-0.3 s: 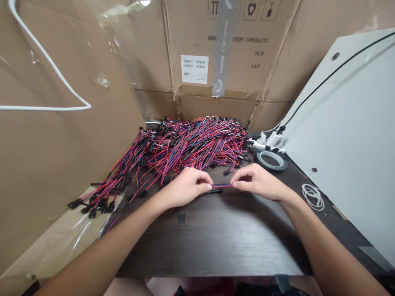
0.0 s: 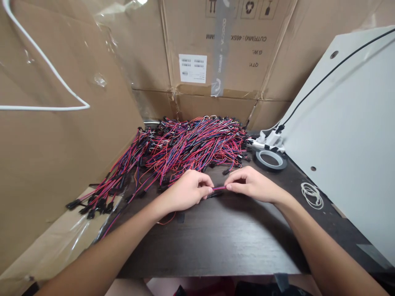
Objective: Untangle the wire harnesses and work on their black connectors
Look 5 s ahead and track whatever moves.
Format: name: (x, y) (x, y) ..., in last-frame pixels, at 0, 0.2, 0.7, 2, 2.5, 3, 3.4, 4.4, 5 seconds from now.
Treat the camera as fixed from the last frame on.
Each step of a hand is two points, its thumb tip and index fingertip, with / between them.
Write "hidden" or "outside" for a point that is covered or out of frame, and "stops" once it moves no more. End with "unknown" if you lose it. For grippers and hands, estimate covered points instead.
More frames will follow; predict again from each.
red, blue and black wire harness: (214, 189) (214, 191) (215, 194) (215, 193) (212, 186) (210, 184) (208, 179) (211, 169) (213, 180)
left hand: (212, 190)/(213, 195) (215, 190)/(215, 197) (213, 195)/(216, 202) (213, 193)/(219, 196) (212, 190)/(212, 192) (210, 188)/(210, 186) (206, 183)/(209, 182) (202, 180)/(211, 174) (212, 178)/(210, 179)
right hand: (228, 187)/(226, 192) (223, 190)/(220, 195) (225, 194)/(222, 199) (228, 191)/(225, 196) (229, 185)/(227, 189) (229, 183)/(229, 187) (230, 179)/(230, 185) (243, 161)/(242, 165) (248, 156)/(248, 157)

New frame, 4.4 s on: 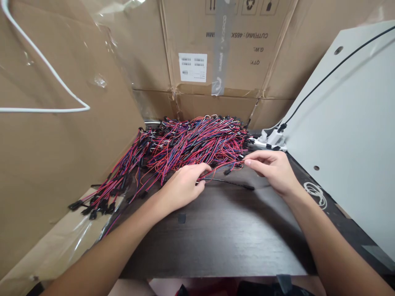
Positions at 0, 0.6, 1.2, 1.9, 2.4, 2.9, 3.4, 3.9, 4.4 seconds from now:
red, blue and black wire harness: (212, 169) (214, 180) (209, 168) (210, 166) (203, 165) (205, 172) (204, 173) (199, 171) (190, 167)
left hand: (203, 181)/(212, 174) (213, 178)/(211, 179) (210, 177)/(203, 169) (207, 167)/(204, 169) (201, 159)/(194, 167) (201, 172)/(196, 175) (198, 174)/(201, 174) (197, 155)/(194, 166) (170, 143)/(171, 152)
right hand: (245, 161)/(243, 165) (250, 156)/(249, 157) (248, 157)/(247, 157) (248, 158)/(247, 158) (241, 163)/(239, 167) (235, 169)/(235, 174) (232, 173)/(233, 178) (230, 177)/(230, 182) (233, 174)/(230, 176)

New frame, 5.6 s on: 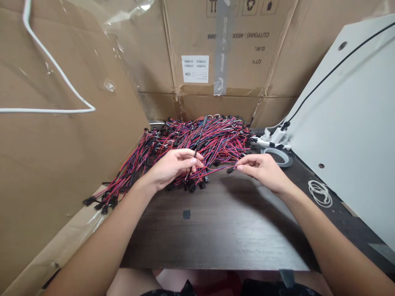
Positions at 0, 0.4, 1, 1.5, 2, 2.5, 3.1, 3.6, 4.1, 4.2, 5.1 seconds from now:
red, blue and black wire harness: (201, 171) (204, 176) (208, 172) (213, 175) (211, 177) (213, 175) (210, 168) (197, 165) (199, 173) (206, 178) (218, 191)
left hand: (201, 162)/(201, 161) (203, 181)/(202, 176) (208, 177)/(210, 168) (210, 180)/(211, 178) (211, 184)/(206, 178) (209, 179)/(213, 180) (206, 170)/(209, 169) (179, 159)/(184, 153) (190, 155)/(191, 158) (202, 165)/(205, 167) (215, 191)/(217, 196)
right hand: (237, 168)/(236, 170) (237, 168)/(236, 170) (235, 169)/(234, 170) (237, 165)/(237, 168) (233, 166)/(233, 164) (233, 167)/(235, 169) (234, 166)/(236, 170) (239, 162)/(241, 165) (228, 182)/(230, 184) (228, 182)/(228, 185) (225, 192)/(221, 193)

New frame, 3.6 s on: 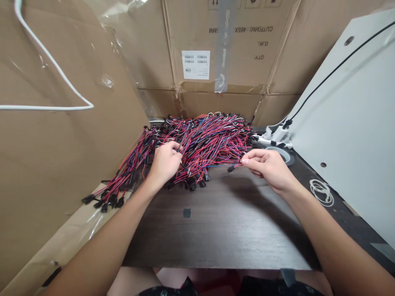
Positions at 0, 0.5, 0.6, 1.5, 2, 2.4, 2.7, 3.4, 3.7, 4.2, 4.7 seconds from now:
red, blue and black wire harness: (197, 163) (200, 171) (207, 176) (219, 190) (214, 194) (217, 191) (221, 191) (220, 190) (219, 189) (217, 191) (213, 197)
left hand: (179, 157)/(184, 151) (190, 153)/(192, 156) (202, 163)/(205, 165) (216, 189)/(218, 195) (204, 196)/(213, 197) (211, 193)/(217, 194) (221, 192)/(222, 197) (219, 190)/(220, 196) (218, 190)/(221, 192) (212, 191)/(218, 195) (201, 201)/(217, 199)
right hand: (241, 161)/(243, 164) (229, 180)/(231, 183) (229, 181)/(229, 183) (226, 191)/(222, 192) (227, 194)/(226, 195) (226, 191)/(226, 193) (227, 193)/(226, 193) (222, 194)/(223, 197) (221, 194)/(224, 202) (223, 190)/(222, 196) (223, 198)/(223, 200)

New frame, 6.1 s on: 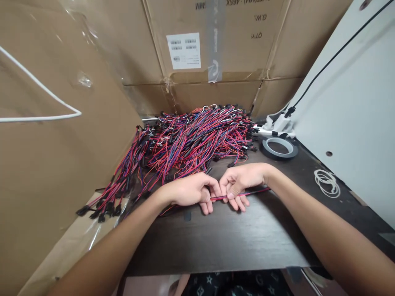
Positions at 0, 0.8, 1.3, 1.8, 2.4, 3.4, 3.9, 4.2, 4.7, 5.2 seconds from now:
left hand: (206, 203)/(219, 203) (203, 203)/(218, 203) (203, 203)/(220, 204) (208, 202)/(213, 204) (209, 201)/(213, 205) (213, 200)/(216, 204) (214, 203)/(218, 203) (216, 205)/(218, 206) (217, 204)/(219, 204) (219, 203)/(223, 199)
right hand: (228, 203)/(227, 202) (226, 203)/(224, 199) (226, 203)/(226, 200) (230, 204)/(230, 202) (232, 199)/(231, 198) (223, 201)/(223, 199) (223, 201)/(226, 199) (231, 199)/(232, 197) (236, 185)/(237, 185) (231, 184)/(231, 185)

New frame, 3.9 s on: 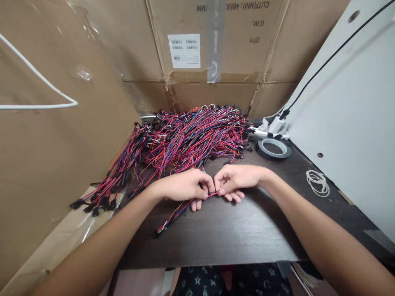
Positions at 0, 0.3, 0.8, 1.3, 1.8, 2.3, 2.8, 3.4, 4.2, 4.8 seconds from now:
red, blue and black wire harness: (209, 195) (210, 195) (211, 188) (210, 190) (208, 187) (207, 183) (207, 185) (206, 184) (203, 188) (204, 187)
left hand: (209, 198)/(213, 198) (210, 200)/(213, 202) (211, 199)/(214, 200) (214, 198)/(218, 195) (215, 189)/(214, 191) (215, 183)/(203, 179) (218, 187)/(207, 177) (216, 178)/(213, 174) (215, 178)/(214, 177) (216, 179)/(213, 177)
right hand: (218, 197)/(220, 195) (225, 195)/(226, 194) (231, 182)/(232, 182) (226, 181)/(227, 182) (226, 172)/(223, 172) (222, 162)/(219, 163) (223, 166)/(221, 166) (220, 167)/(217, 168) (221, 175)/(220, 174) (222, 171)/(219, 171)

